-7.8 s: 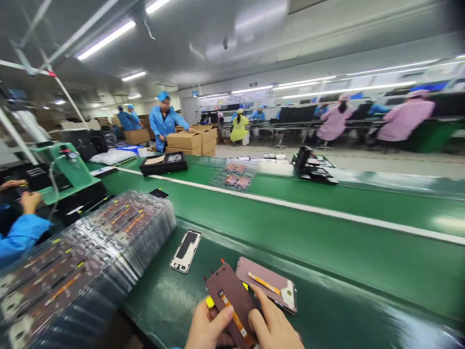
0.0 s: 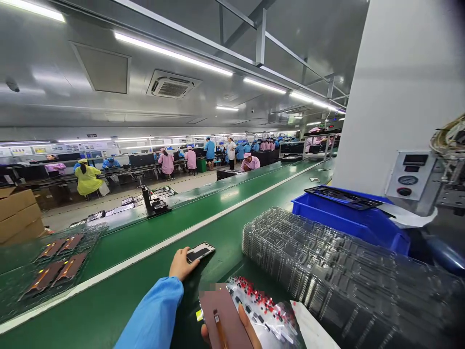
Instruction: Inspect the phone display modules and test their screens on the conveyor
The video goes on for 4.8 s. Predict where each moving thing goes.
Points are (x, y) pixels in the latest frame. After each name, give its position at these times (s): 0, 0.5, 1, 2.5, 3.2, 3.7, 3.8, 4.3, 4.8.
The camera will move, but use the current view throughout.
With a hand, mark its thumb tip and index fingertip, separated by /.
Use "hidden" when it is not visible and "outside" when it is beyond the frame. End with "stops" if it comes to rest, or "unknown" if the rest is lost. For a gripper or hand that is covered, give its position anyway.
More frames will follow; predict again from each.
phone display module with copper-colored back: (222, 319) outside outside hidden hidden hidden hidden hidden outside
white and black phone frame: (199, 253) outside hidden hidden hidden hidden hidden hidden hidden
left hand: (197, 260)/(190, 248) outside/(87, 324) unknown
right hand: (240, 305)/(205, 322) (221, 339)/(203, 324) unknown

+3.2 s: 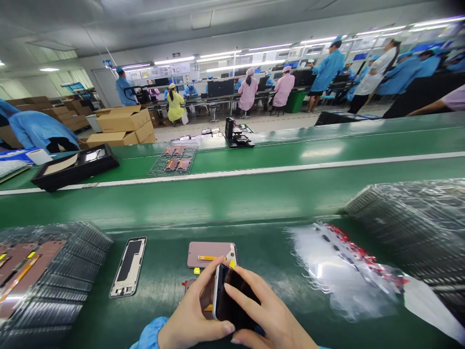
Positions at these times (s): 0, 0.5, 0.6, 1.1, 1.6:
phone display module with copper-colored back: (237, 301) (235, 302) (233, 299) (216, 283) (233, 250)
left hand: (232, 332)/(223, 260) (228, 342)/(223, 261) (225, 339)/(220, 259) (195, 242)/(210, 240) (228, 297)/(233, 292)
right hand: (235, 333)/(227, 286) (233, 345)/(225, 288) (229, 339)/(223, 285) (244, 290)/(224, 286) (251, 279)/(239, 273)

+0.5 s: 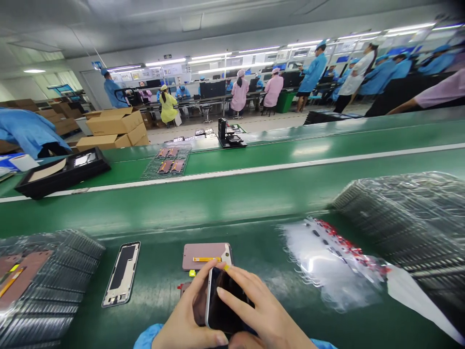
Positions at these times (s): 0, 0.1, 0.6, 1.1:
phone display module with copper-colored back: (228, 303) (226, 301) (210, 286) (226, 251)
left hand: (221, 345)/(216, 263) (218, 342)/(213, 261) (188, 245)/(204, 242) (221, 299)/(228, 293)
right hand: (227, 347)/(218, 290) (224, 341)/(216, 288) (238, 290)/(218, 288) (244, 279)/(233, 274)

